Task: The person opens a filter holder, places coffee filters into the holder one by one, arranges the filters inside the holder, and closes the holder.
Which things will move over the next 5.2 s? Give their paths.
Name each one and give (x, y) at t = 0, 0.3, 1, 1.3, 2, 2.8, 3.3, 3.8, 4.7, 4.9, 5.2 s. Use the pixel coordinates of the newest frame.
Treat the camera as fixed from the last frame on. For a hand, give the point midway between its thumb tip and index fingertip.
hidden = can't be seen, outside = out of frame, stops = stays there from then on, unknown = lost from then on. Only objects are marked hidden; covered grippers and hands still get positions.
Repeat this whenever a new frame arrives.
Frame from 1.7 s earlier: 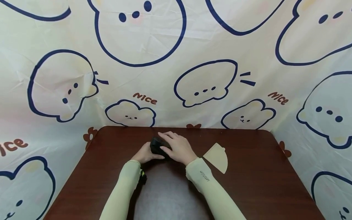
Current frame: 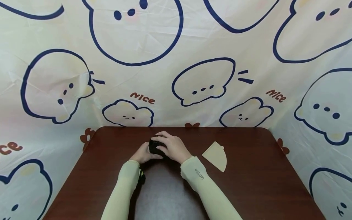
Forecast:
right hand: (150, 143) (152, 142) (161, 140) (165, 139) (174, 138) (191, 142) (192, 142) (201, 136) (213, 147) (214, 150) (215, 151)

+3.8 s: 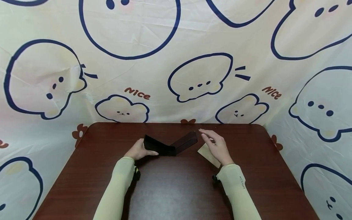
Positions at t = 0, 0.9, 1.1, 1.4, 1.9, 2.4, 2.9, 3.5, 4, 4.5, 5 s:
beige paper coffee filter: (208, 155) (210, 152) (209, 152) (210, 152) (210, 152) (210, 151) (209, 151) (209, 151) (210, 150) (209, 148) (210, 146)
right hand: (197, 133) (209, 144) (210, 147) (210, 147) (211, 147) (211, 147) (211, 147) (211, 148) (213, 146) (211, 144) (212, 141)

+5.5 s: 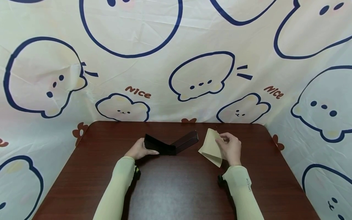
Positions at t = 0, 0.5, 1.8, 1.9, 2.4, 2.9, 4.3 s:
beige paper coffee filter: (212, 145) (213, 143) (214, 135) (214, 134) (213, 132) (212, 131) (188, 126)
right hand: (214, 137) (216, 133) (216, 130) (216, 129) (216, 127) (215, 126) (190, 122)

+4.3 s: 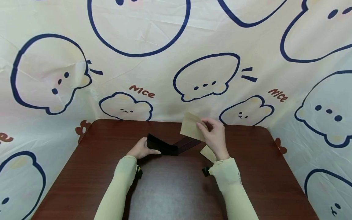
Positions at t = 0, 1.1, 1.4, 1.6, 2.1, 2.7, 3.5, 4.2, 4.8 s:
beige paper coffee filter: (192, 127) (165, 132) (162, 135) (160, 137) (158, 140) (158, 141) (157, 141) (161, 142) (161, 142)
right hand: (193, 122) (166, 128) (162, 131) (161, 134) (159, 138) (158, 140) (157, 141) (176, 130) (218, 131)

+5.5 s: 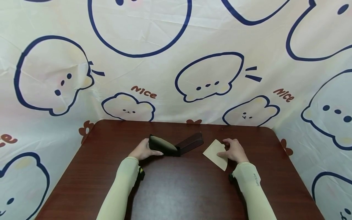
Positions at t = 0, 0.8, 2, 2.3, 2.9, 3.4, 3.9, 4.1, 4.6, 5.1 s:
beige paper coffee filter: (216, 153) (216, 154) (216, 152) (216, 151) (218, 148) (221, 146) (222, 139) (221, 137) (214, 128) (201, 126)
right hand: (217, 148) (216, 147) (216, 146) (216, 144) (218, 141) (220, 138) (222, 134) (222, 131) (215, 123) (202, 122)

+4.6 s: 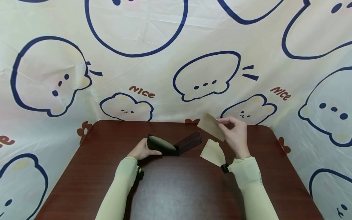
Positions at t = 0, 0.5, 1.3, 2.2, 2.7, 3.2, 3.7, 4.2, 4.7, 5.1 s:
beige paper coffee filter: (212, 126) (199, 125) (172, 132) (161, 140) (161, 142) stops
right hand: (213, 122) (200, 121) (171, 129) (160, 137) (159, 140) stops

